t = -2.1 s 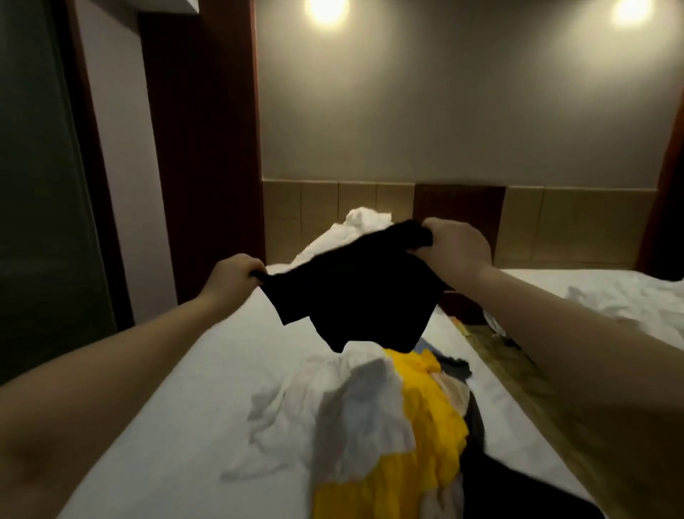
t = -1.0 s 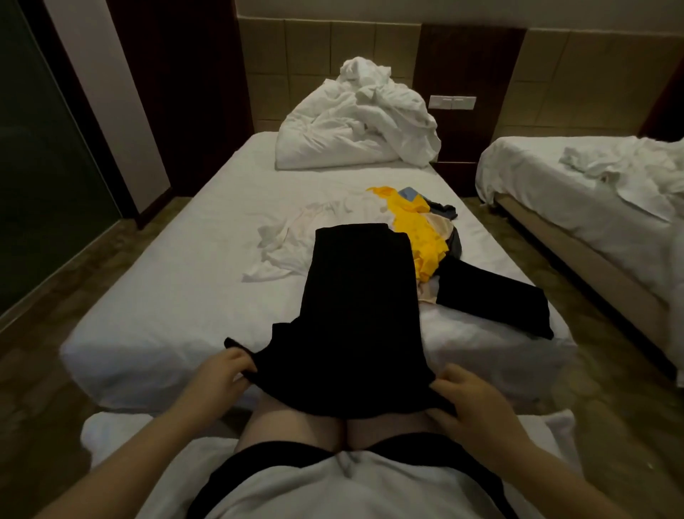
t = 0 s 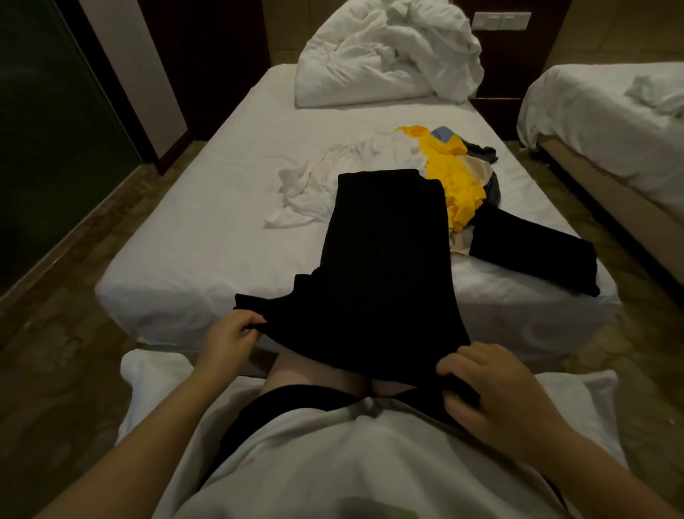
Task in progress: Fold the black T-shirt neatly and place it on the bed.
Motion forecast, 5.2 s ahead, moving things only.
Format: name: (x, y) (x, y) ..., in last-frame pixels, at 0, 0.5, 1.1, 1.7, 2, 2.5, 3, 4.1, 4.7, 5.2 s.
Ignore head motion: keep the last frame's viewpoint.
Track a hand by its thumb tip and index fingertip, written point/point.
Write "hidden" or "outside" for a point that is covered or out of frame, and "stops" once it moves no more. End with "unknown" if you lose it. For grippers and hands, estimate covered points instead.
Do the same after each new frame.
black T-shirt: (383, 284) (383, 283) (385, 251) (388, 239) (387, 237) (387, 220) (389, 237) (389, 230) (390, 229) (387, 238)
left hand: (250, 332)/(263, 323) (267, 306)/(288, 304) (329, 205)/(337, 204) (354, 192)/(342, 176) (356, 184)/(341, 169) (350, 163)/(351, 160) (355, 182)/(349, 177) (358, 173)/(361, 169) (351, 165)/(350, 153) (359, 186)/(346, 171)
right hand: (444, 394)/(437, 383) (411, 345)/(414, 359) (412, 210)/(407, 213) (406, 178)/(405, 168) (404, 174)/(405, 171) (411, 157)/(415, 152) (417, 180)/(416, 180) (434, 172)/(430, 171) (433, 159)/(432, 158) (423, 169)/(431, 155)

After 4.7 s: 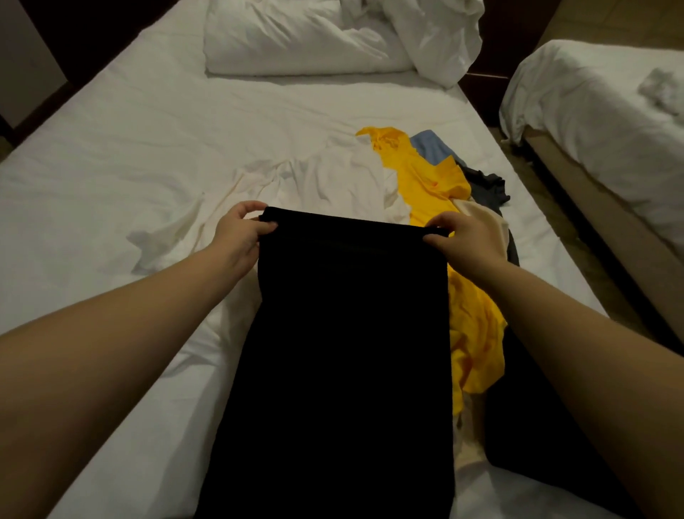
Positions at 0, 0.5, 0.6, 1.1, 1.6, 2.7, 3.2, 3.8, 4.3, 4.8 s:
black T-shirt: (342, 385) (333, 439) (329, 473) outside outside outside outside outside outside outside
left hand: (272, 230)/(268, 209) (279, 300)/(256, 256) (273, 315)/(252, 271) outside outside outside outside outside outside outside
right hand: (425, 234)/(422, 226) (410, 276)/(426, 240) (428, 301)/(435, 267) outside unknown

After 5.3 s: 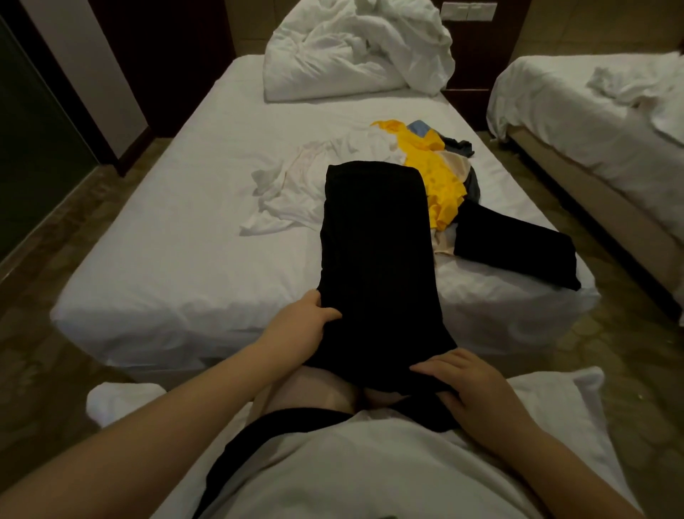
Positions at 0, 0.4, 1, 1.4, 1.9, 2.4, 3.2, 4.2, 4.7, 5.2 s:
black T-shirt: (378, 278) (375, 285) (369, 318) (378, 253) (369, 237) (368, 247) (367, 240) (365, 257) (361, 280) (361, 284)
left hand: (324, 322)/(344, 308) (281, 357)/(317, 320) (305, 401)/(315, 380) (311, 269)/(314, 257) (330, 191)/(338, 201) (331, 215)/(341, 223) (337, 252)/(336, 253) (310, 289)/(318, 272) (313, 274)/(302, 278) (314, 243)/(314, 242)
right hand: (440, 388)/(409, 370) (435, 397)/(420, 383) (445, 391)/(436, 393) (456, 233)/(463, 208) (395, 184)/(401, 174) (401, 185)/(417, 182) (407, 281)/(415, 270) (426, 298)/(422, 289) (416, 285)/(416, 276) (401, 237)/(402, 245)

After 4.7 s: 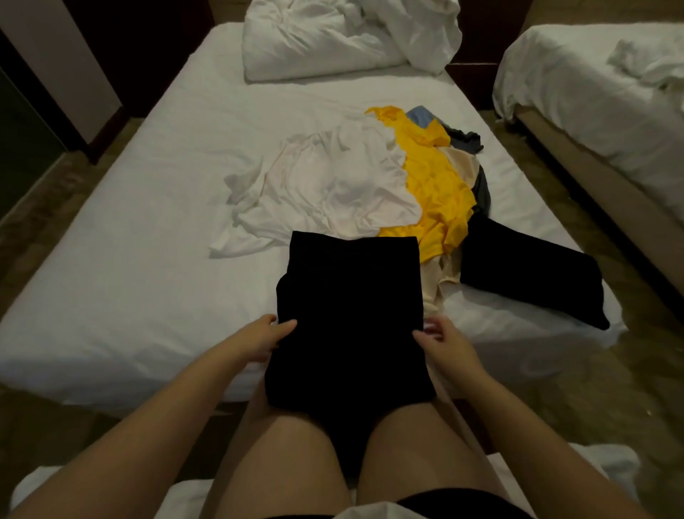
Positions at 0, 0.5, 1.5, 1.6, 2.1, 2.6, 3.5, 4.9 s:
black T-shirt: (351, 323) (351, 328) (354, 325) (354, 324) (352, 317) (355, 318) (348, 342) (345, 312)
left hand: (292, 318)/(280, 315) (295, 272)/(296, 270) (303, 276)/(308, 281) (304, 293)/(299, 295) (302, 378)/(290, 343) (281, 379)/(285, 345) (255, 426)/(272, 407) (288, 258)/(279, 261)
right hand: (416, 334)/(417, 318) (399, 263)/(400, 270) (405, 262)/(404, 265) (404, 294)/(409, 291) (407, 380)/(415, 343) (435, 390)/(431, 379) (434, 418)/(431, 414) (401, 263)/(413, 264)

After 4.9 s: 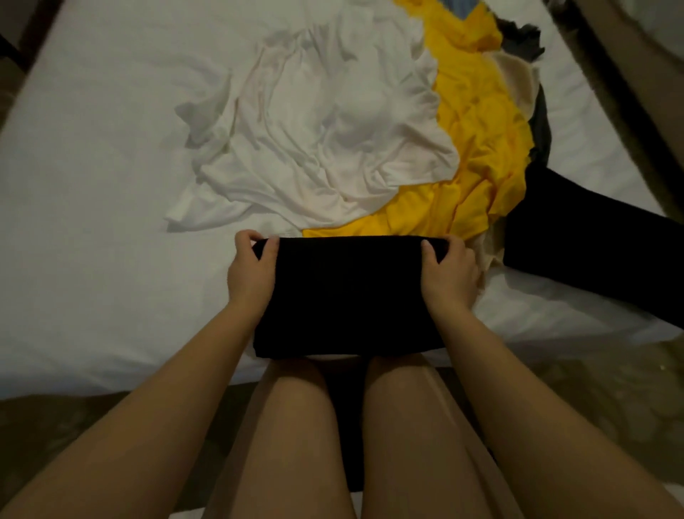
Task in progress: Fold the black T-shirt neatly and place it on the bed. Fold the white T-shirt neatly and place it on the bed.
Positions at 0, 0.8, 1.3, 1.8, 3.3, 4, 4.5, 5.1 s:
black T-shirt: (351, 296) (438, 306) (644, 232) (582, 247) (593, 231) stops
white T-shirt: (342, 123) (342, 123) (342, 123) (342, 123) (339, 120) (313, 93) outside hidden
left hand: (272, 236)/(262, 238) (364, 280)/(356, 261) (581, 177)/(557, 166) (545, 191)/(526, 187) (309, 218)/(294, 198) (230, 146)/(241, 151) unknown
right hand: (428, 240)/(442, 237) (567, 278)/(560, 257) outside (683, 256)/(669, 257) (315, 222)/(320, 216) outside/(388, 8) unknown

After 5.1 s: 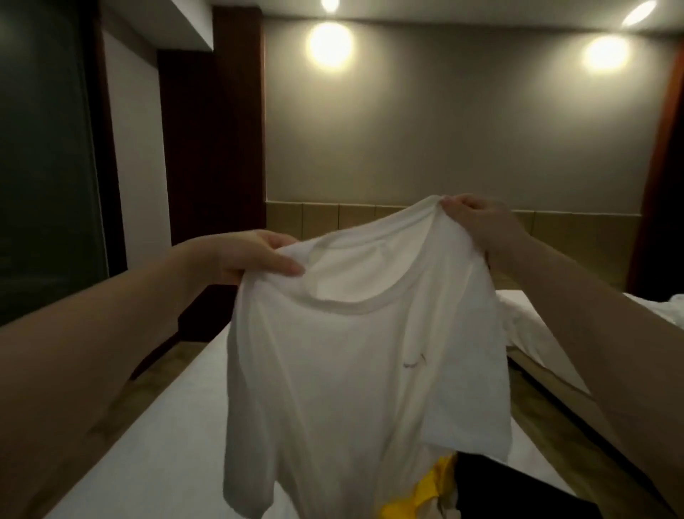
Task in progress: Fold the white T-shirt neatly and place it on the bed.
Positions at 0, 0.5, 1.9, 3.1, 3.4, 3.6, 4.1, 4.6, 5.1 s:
white T-shirt: (363, 369) (348, 356) (359, 342) (341, 467) (347, 462) (349, 441) (375, 364) (395, 344) (412, 359)
left hand: (310, 281)/(321, 266) (276, 230)/(298, 245) (297, 209)/(303, 227) (370, 325)/(358, 338) (359, 335)/(371, 334) (368, 306)/(378, 308) (357, 274)/(369, 271) (357, 265)/(364, 272) (371, 283)/(380, 283)
right hand: (441, 197)/(435, 206) (439, 213)/(431, 211) (464, 164)/(460, 175) (355, 329)/(340, 357) (362, 325)/(365, 333) (370, 301)/(384, 293) (371, 235)/(370, 232) (397, 188)/(387, 195) (379, 216)/(374, 224)

